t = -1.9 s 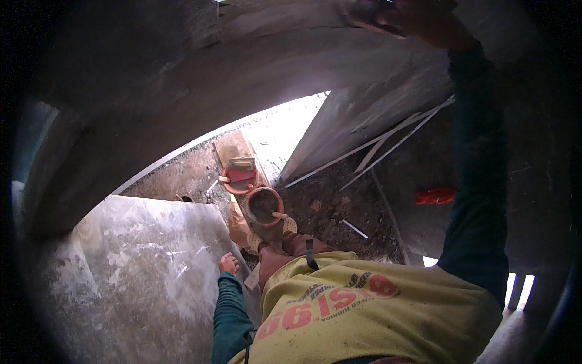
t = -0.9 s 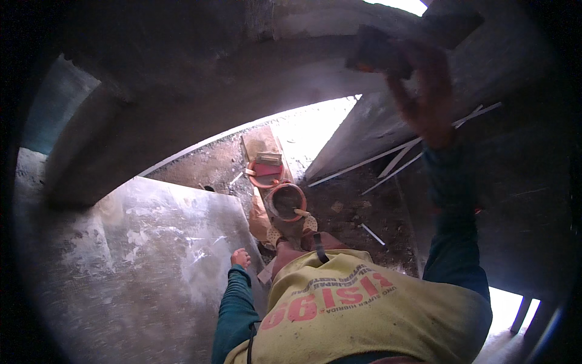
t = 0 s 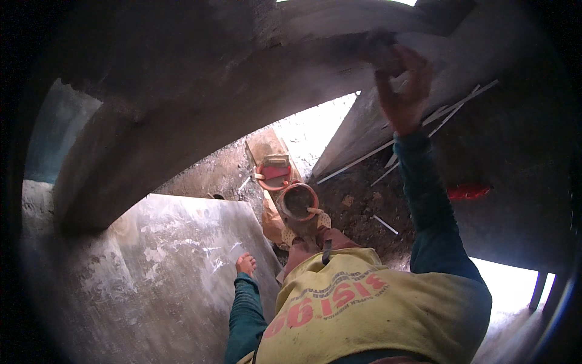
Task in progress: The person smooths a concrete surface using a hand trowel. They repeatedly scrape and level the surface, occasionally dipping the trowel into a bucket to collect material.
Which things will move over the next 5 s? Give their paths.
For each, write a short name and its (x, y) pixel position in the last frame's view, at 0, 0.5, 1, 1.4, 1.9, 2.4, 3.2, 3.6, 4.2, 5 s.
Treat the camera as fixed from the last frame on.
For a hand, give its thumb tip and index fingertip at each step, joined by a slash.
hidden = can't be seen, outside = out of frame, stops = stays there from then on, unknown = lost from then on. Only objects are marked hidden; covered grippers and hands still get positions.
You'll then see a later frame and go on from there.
small rectangular hand trowel: (380, 53) (291, 113) (382, 66) (410, 57) (350, 57) (431, 49) (418, 48) (351, 66) (293, 88) (309, 76)
left hand: (245, 255)/(247, 252) (243, 242)/(242, 238) (214, 179)/(214, 168) (225, 70)/(191, 43) (212, 70)/(149, 53) (213, 77)/(146, 54) (221, 70)/(149, 54) (223, 70)/(164, 49) (249, 102)/(199, 43) (208, 162)/(154, 37)
right hand: (378, 67)/(388, 50) (315, 118)/(311, 103) (363, 72)/(376, 56) (400, 68)/(419, 56) (359, 80)/(364, 60) (428, 58)/(444, 52) (409, 60)/(425, 51) (346, 91)/(360, 72) (309, 103)/(323, 81) (298, 103)/(312, 80)

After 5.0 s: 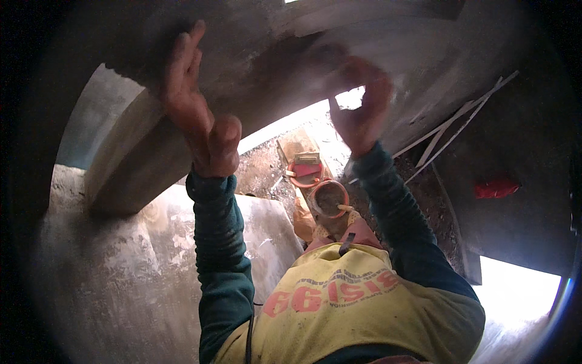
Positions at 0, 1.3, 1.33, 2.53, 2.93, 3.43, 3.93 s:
small rectangular hand trowel: (327, 66) (251, 73) (248, 80) (300, 68) (271, 80) (298, 68) (284, 83)
left hand: (234, 124)/(185, 33) (173, 177)/(157, 114) (177, 167)/(164, 109) (174, 147)/(171, 106) (168, 151)/(165, 109) (176, 146)/(170, 111) (178, 151)/(168, 116)
right hand: (320, 91)/(330, 68) (259, 117)/(259, 95) (261, 115)/(260, 93) (283, 95)/(299, 78) (277, 100)/(287, 84) (283, 93)/(295, 78) (281, 89)/(298, 68)

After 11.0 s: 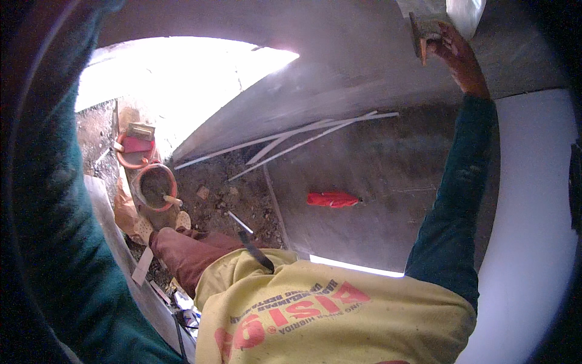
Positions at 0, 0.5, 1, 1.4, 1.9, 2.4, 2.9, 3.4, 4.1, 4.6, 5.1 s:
small rectangular hand trowel: (425, 36) outside (411, 35) (393, 82) (397, 64) hidden hidden hidden hidden hidden hidden
right hand: (430, 38)/(434, 18) outside (421, 38)/(423, 18) (403, 91)/(407, 66) (428, 85)/(396, 13) unknown

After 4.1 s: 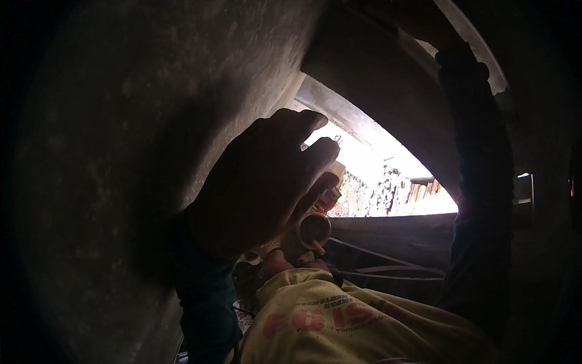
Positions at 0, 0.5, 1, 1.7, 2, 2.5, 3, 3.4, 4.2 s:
small rectangular hand trowel: (373, 14) (410, 30) (370, 22) (380, 23) (448, 81) (465, 94) (467, 101) (469, 107) (480, 127)
left hand: (327, 177)/(325, 147) (321, 175)/(319, 147) (317, 178)/(315, 152) (317, 175)/(314, 145) (315, 177)/(312, 146) (307, 168)/(309, 140) (305, 167)/(305, 138) (307, 166)/(305, 138) (299, 167)/(304, 139)
right hand: (365, 0)/outside (406, 23)/(409, 17) (363, 2)/outside (378, 13)/(381, 6) (437, 65)/(440, 50) (457, 86)/(462, 76) (408, 30)/(416, 21) (463, 93)/(468, 85) (483, 109)/(484, 100)

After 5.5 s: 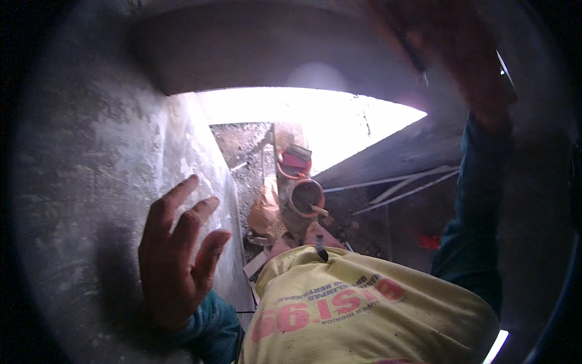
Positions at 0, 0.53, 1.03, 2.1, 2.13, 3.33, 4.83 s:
small rectangular hand trowel: (400, 38) (372, 47) (290, 70) (220, 68) (210, 71) (194, 36) (326, 11)
left hand: (227, 231)/(208, 203) (222, 139)/(213, 117) (212, 133)/(207, 116) (203, 128)/(200, 119) (201, 128)/(198, 119) (213, 142)/(206, 121) (207, 138)/(202, 124)
right hand: (414, 22)/outside (378, 67)/(385, 39) (293, 84)/(288, 63) (238, 76)/(229, 54) (227, 85)/(213, 65) (200, 57)/(177, 36) (341, 36)/(347, 2)

